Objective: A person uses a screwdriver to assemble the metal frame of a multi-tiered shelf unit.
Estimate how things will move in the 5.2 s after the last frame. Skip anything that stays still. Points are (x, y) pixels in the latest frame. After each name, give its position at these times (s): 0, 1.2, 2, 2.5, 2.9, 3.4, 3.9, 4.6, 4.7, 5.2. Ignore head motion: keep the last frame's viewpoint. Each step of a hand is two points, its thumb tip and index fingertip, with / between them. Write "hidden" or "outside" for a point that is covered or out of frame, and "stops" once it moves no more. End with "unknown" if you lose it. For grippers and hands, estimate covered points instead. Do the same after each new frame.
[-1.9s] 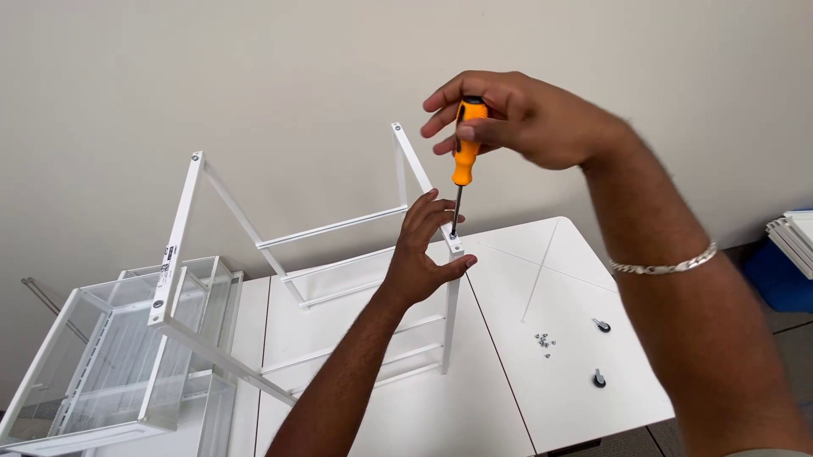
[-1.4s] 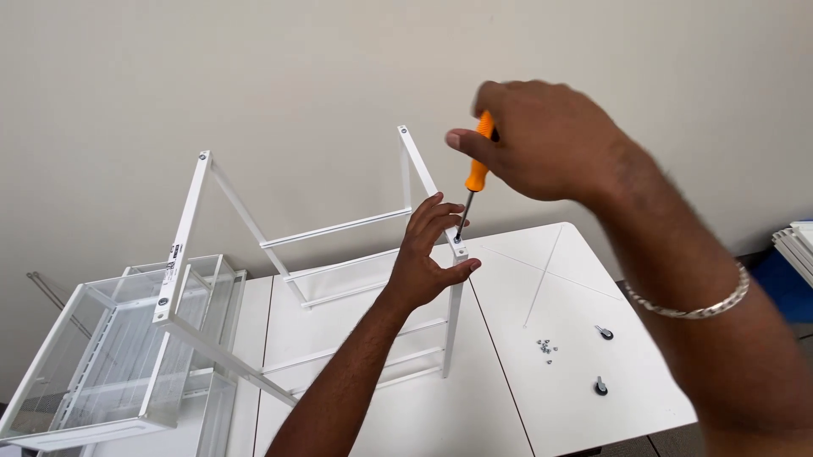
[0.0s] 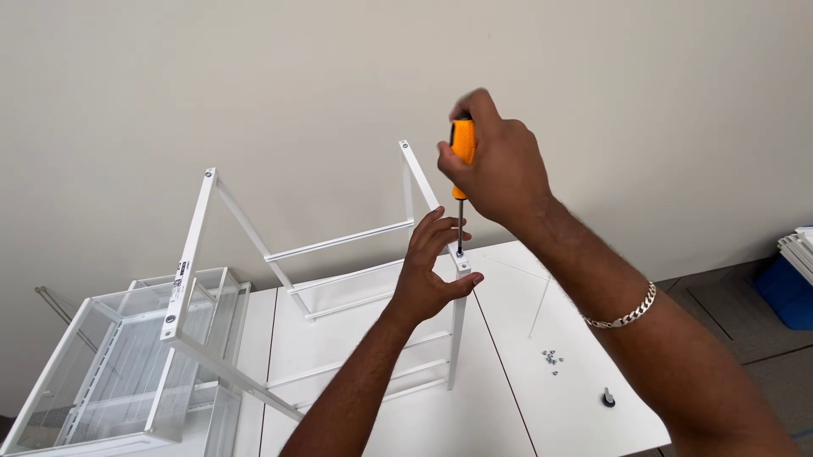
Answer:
orange and black screwdriver: (461, 173) (461, 186) (461, 191) (461, 189) (465, 185) (458, 189) (461, 189) (469, 192) (470, 194) (466, 201)
right hand: (439, 151)/(462, 130) (451, 153)/(462, 151) (471, 171)/(443, 169) (457, 189)/(482, 169) (436, 153)/(469, 156) (443, 182)/(453, 168) (455, 174)/(462, 160) (470, 191)/(476, 177) (467, 189)/(475, 177) (464, 207)/(468, 177)

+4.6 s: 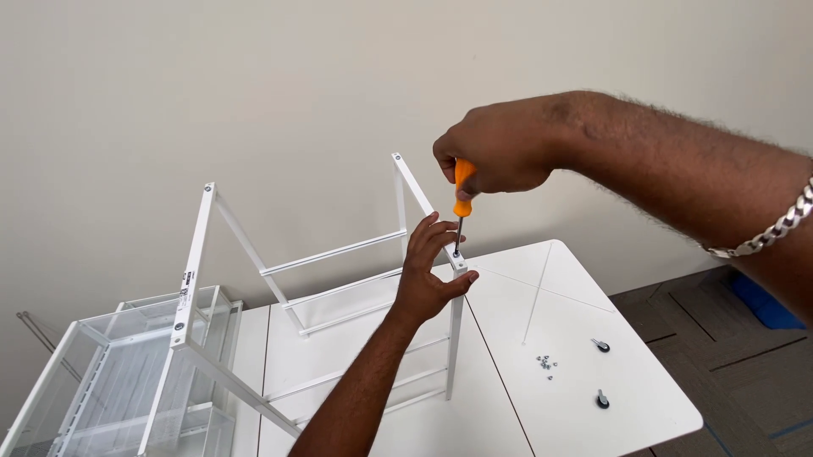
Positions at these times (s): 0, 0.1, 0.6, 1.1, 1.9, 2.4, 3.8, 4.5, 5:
orange and black screwdriver: (464, 194) (464, 196) (461, 202) (458, 200) (452, 200) (462, 202) (454, 188) (464, 163) (465, 161)
left hand: (478, 273)/(464, 241) (479, 273)/(464, 242) (477, 273)/(463, 242) (480, 276)/(465, 244) (478, 275)/(463, 242) (476, 277)/(465, 244) (468, 133)/(481, 161) (500, 130)/(498, 163) (492, 127)/(490, 159)
right hand: (465, 193)/(469, 181) (462, 191)/(468, 182) (460, 208)/(462, 181) (459, 202)/(458, 192) (447, 207)/(441, 199) (444, 196)/(474, 179) (460, 275)/(443, 292) stops

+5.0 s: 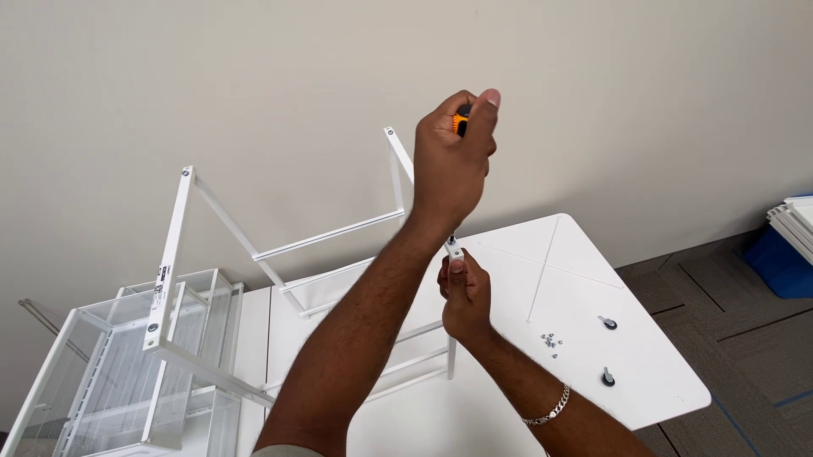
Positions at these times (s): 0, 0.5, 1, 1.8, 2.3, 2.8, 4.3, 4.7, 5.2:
orange and black screwdriver: (460, 135) (456, 154) (451, 160) (444, 153) (439, 148) (449, 172) (442, 136) (442, 147) (453, 169)
left hand: (491, 93)/(490, 132) (477, 97)/(476, 136) (475, 113)/(462, 144) (455, 136)/(487, 118) (454, 81)/(435, 138) (473, 84)/(447, 128) (466, 87)/(451, 141) (466, 88)/(442, 139) (465, 83)/(446, 129)
right hand: (458, 258)/(442, 277) (461, 259)/(444, 278) (462, 259)/(446, 279) (458, 262)/(454, 285) stops

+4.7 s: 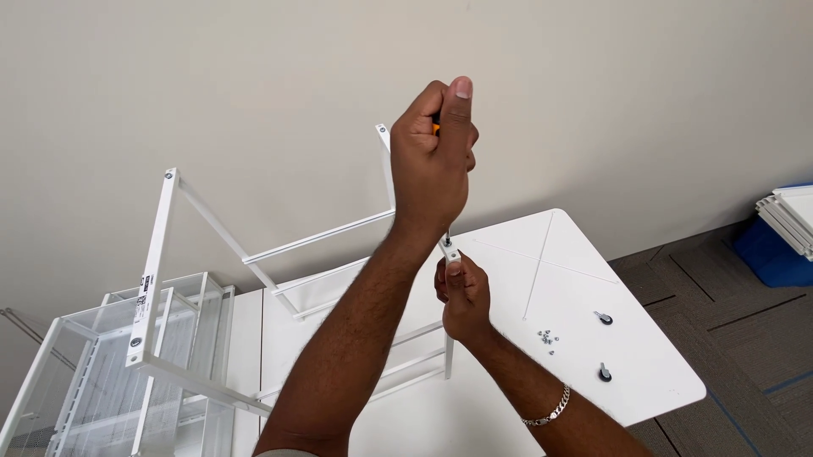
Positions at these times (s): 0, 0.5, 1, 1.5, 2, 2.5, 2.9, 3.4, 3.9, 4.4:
orange and black screwdriver: (440, 147) (451, 170) (437, 164) (440, 144) (449, 162) (447, 161) (448, 163) (452, 147) (457, 130) (441, 147)
left hand: (464, 85)/(439, 138) (462, 79)/(443, 128) (437, 85)/(435, 131) (464, 88)/(466, 126) (469, 86)/(447, 131) (460, 92)/(455, 126) (457, 95)/(456, 132) (461, 112)/(475, 131) (475, 85)/(463, 131) (470, 81)/(449, 124)

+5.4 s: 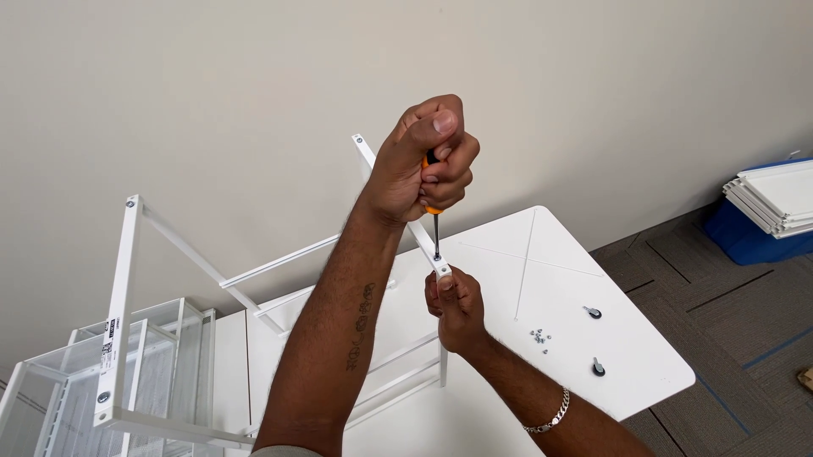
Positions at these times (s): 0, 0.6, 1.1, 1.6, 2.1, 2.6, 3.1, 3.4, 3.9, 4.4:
orange and black screwdriver: (432, 183) (432, 184) (444, 175) (437, 152) (435, 184) (444, 186) (469, 177) (389, 175) (285, 290) (338, 345)
left hand: (450, 117)/(436, 150) (440, 117)/(435, 153) (434, 144)/(451, 164) (454, 100)/(427, 155) (451, 99)/(427, 148) (472, 108)/(446, 147) (520, 117)/(485, 155) (420, 121)/(405, 135) (295, 264)/(313, 278) (347, 348)/(364, 339)
right hand: (447, 276)/(434, 297) (445, 276)/(442, 298) (441, 276)/(439, 298) (443, 277)/(437, 299) (440, 278)/(442, 299) (442, 280)/(446, 301) (444, 275)/(447, 295) (448, 273)/(438, 294) (440, 275)/(438, 248) (430, 294)/(475, 257)

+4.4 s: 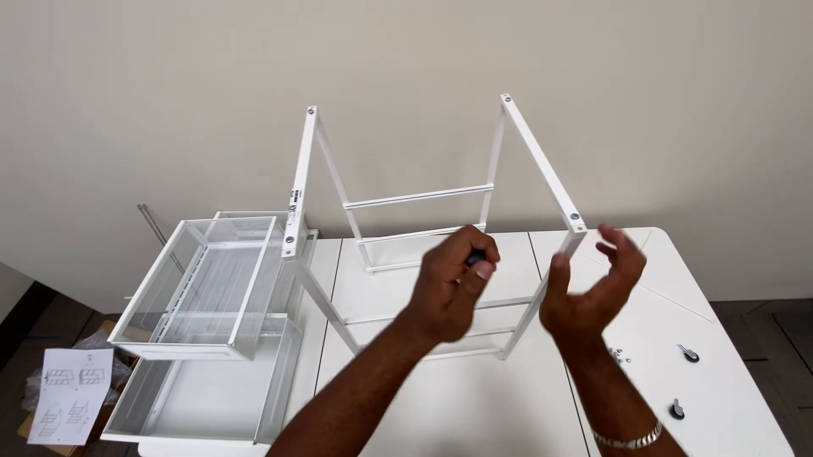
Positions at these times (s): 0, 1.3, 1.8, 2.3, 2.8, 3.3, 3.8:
orange and black screwdriver: (474, 259) (254, 158) (236, 167) (214, 169) (234, 165) (228, 166) (212, 157)
left hand: (485, 262)/(495, 264) (292, 254)/(275, 237) stops
right hand: (555, 251)/(615, 229) (243, 135)/(245, 85) (227, 147)/(219, 92) (203, 134)/(176, 96) (198, 114)/(201, 91) (179, 117)/(203, 100) (173, 111)/(182, 96)

